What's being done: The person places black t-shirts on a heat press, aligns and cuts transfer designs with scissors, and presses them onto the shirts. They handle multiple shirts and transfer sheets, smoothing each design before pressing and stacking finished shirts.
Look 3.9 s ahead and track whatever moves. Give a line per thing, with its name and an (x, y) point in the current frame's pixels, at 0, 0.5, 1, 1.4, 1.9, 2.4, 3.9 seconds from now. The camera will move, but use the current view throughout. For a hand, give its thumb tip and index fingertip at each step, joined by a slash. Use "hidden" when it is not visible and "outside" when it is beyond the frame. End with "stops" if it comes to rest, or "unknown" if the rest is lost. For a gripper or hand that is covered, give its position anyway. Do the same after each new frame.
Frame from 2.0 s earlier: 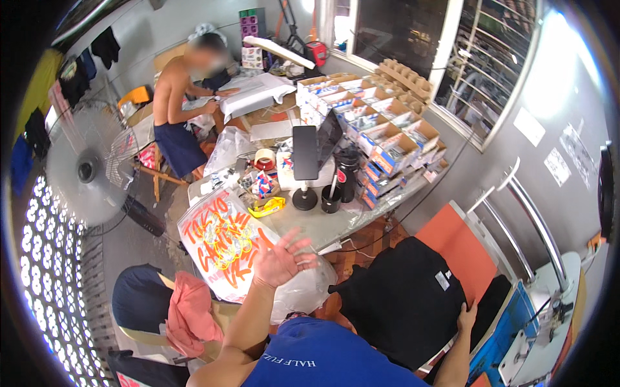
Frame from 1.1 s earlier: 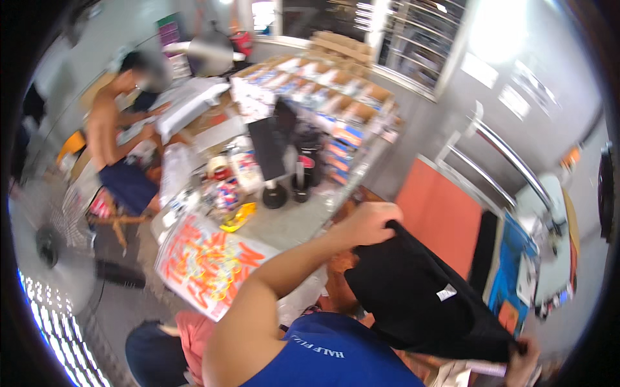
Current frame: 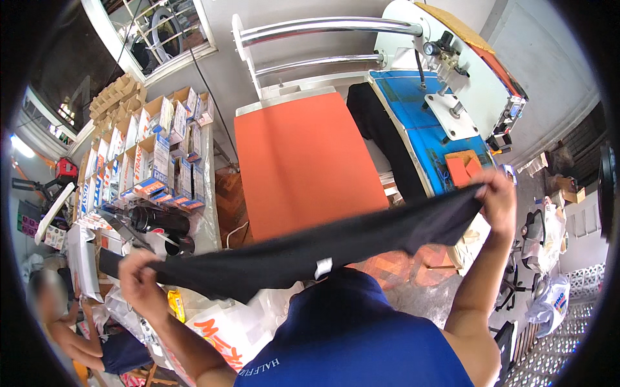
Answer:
black t-shirt: (310, 252) (294, 152) (298, 150) (297, 154) (303, 176) (304, 185) (309, 184)
left hand: (149, 266)/(143, 260) (201, 107)/(195, 109) (217, 106)/(214, 105) (251, 205)/(243, 196) (224, 263)/(229, 263) (235, 267)/(239, 268) (254, 257)/(260, 257)
right hand: (470, 187)/(468, 182) (369, 76)/(376, 76) (347, 73)/(351, 75) (351, 152)/(360, 137) (420, 201)/(406, 198) (411, 205)/(403, 206) (394, 210)/(390, 211)

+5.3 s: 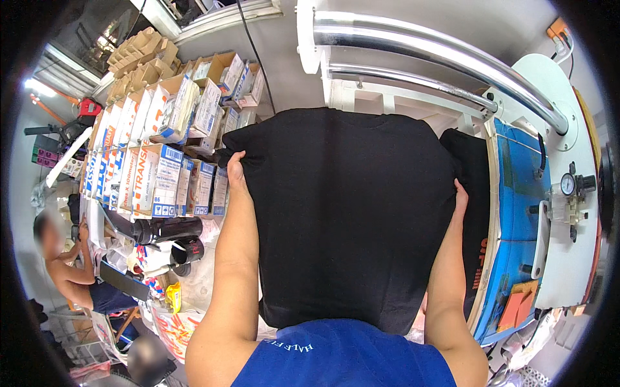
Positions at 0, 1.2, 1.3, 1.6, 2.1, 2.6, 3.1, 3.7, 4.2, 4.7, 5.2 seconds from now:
black t-shirt: (344, 215) (346, 245) stops
large transfer sheet with orange lettering: (176, 334) (176, 334) (192, 345) (200, 329) (201, 336) (201, 326) (181, 371) (347, 269) (390, 255) (343, 264) (340, 272)
black-handled scissors: hidden hidden hidden hidden hidden hidden hidden (579, 307) (412, 340) (376, 341) (364, 339)
left hand: (244, 152)/(251, 151) (215, 339)/(208, 339) (207, 349)/(199, 350) (204, 359)/(205, 364) (199, 371)/(201, 372) (199, 366)/(200, 366) (153, 384)/(152, 384) (344, 252)/(344, 231) (367, 273)/(377, 251) (347, 301)/(354, 286) (357, 310)/(364, 308)
right hand: (455, 176)/(447, 179) (378, 310)/(376, 304) (374, 316)/(373, 310) (364, 341)/(362, 335) (440, 355)/(435, 339) (600, 215)/(596, 213) (600, 211)/(602, 203) unknown

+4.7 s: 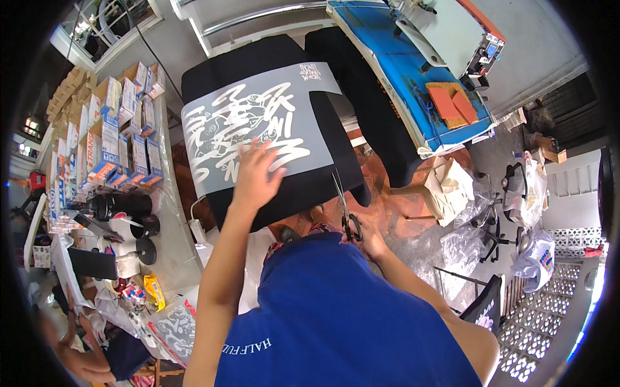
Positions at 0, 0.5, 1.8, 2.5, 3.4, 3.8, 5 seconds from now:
large transfer sheet with orange lettering: (254, 131) (255, 136) (250, 149) (245, 159) (201, 186) (182, 298) (177, 317)
black-handled scissors: (346, 213) (328, 211) (318, 173) (313, 146) (316, 93) (298, 95) (296, 204)
small logo transfer piece: hidden hidden hidden hidden (310, 109) (330, 106) (247, 158)
left hand: (283, 171)/(277, 151) (298, 178)/(302, 172) (302, 190)/(309, 181) (306, 201)/(311, 191) (214, 233)/(218, 225) (219, 352)/(219, 353) (267, 184)/(262, 169)
right hand: (349, 221)/(343, 215) (329, 220)/(327, 213) (318, 174)/(314, 170) (310, 144)/(306, 148) (311, 113)/(315, 101) (304, 112)/(306, 90) (294, 215)/(294, 206)

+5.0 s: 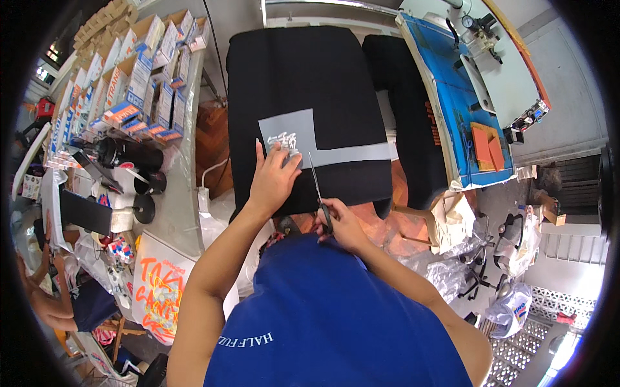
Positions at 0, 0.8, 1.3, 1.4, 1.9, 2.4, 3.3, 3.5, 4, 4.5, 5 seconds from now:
black-handled scissors: (322, 201) (314, 197) (314, 189) (313, 186) (328, 183) (319, 213) (309, 207) (305, 194) (326, 171) (315, 181) (295, 210)
small logo transfer piece: (285, 142) (287, 145) (288, 149) (287, 150) (280, 149) (270, 158) (276, 162) (277, 165) (295, 202) (244, 142) (234, 137)
left hand: (299, 173)/(297, 157) (295, 173)/(299, 165) (296, 176)/(301, 167) (295, 178)/(300, 169) (308, 175)/(291, 152) (275, 176)/(279, 172) (282, 178)/(286, 173) (284, 182)/(288, 177) (290, 220)/(295, 216) (233, 137)/(239, 130) (222, 130)/(237, 120)
right hand: (318, 212)/(317, 202) (308, 202)/(308, 196) (307, 189)/(307, 186) (305, 186)/(306, 184) (326, 194)/(324, 187) (320, 224)/(316, 215) (305, 213)/(304, 207) (302, 201)/(301, 196) (311, 187)/(315, 174) (303, 215)/(302, 183) (283, 242)/(281, 207)

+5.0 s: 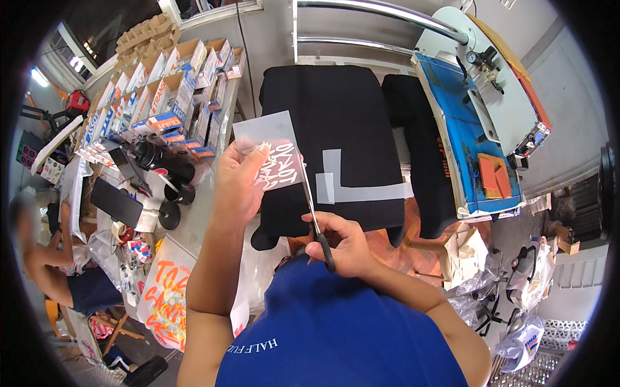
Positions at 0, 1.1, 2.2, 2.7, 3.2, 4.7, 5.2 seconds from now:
black-handled scissors: (316, 223) (319, 219) (314, 217) (320, 215) (334, 215) (564, 84) (545, 119)
small logo transfer piece: (271, 155) (287, 172) (281, 162) (291, 171) (299, 189) (335, 121) (325, 125)
left hand: (262, 147)/(275, 142) (280, 164)/(287, 158) (276, 161)/(282, 148) (289, 168)/(296, 160) (303, 184)/(307, 181) (269, 270)/(266, 268) (326, 133)/(327, 123)
right hand: (304, 248)/(304, 219) (302, 236)/(308, 216) (302, 242)/(304, 221) (306, 235)/(310, 219) (325, 224)/(329, 216) (561, 88)/(564, 84) (544, 109)/(548, 113)

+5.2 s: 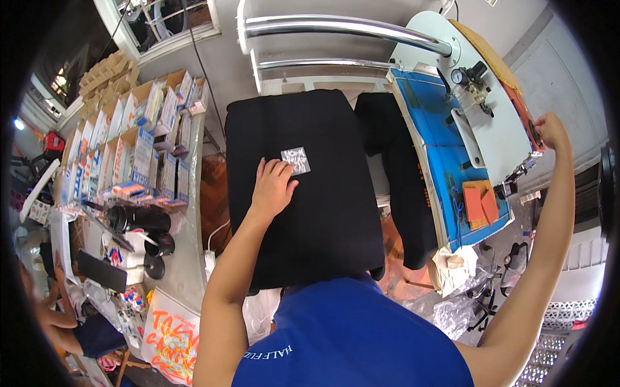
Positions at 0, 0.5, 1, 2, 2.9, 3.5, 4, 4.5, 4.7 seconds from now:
small logo transfer piece: (295, 161) (321, 178) (322, 141) (321, 135) (321, 139) (320, 135) stops
left hand: (294, 180)/(294, 168) (313, 161)/(312, 160) (307, 113)/(314, 105) (318, 156)/(317, 139) (317, 158)/(317, 142) (318, 155)/(316, 140) (312, 149)/(309, 138) stops
right hand: (535, 123)/(539, 125) (338, 173)/(340, 168) (348, 119)/(359, 115) (327, 160)/(336, 139) (328, 164)/(337, 142) (328, 161)/(337, 140) (341, 145)/(350, 137) (506, 196)/(513, 193) (496, 188)/(502, 189)

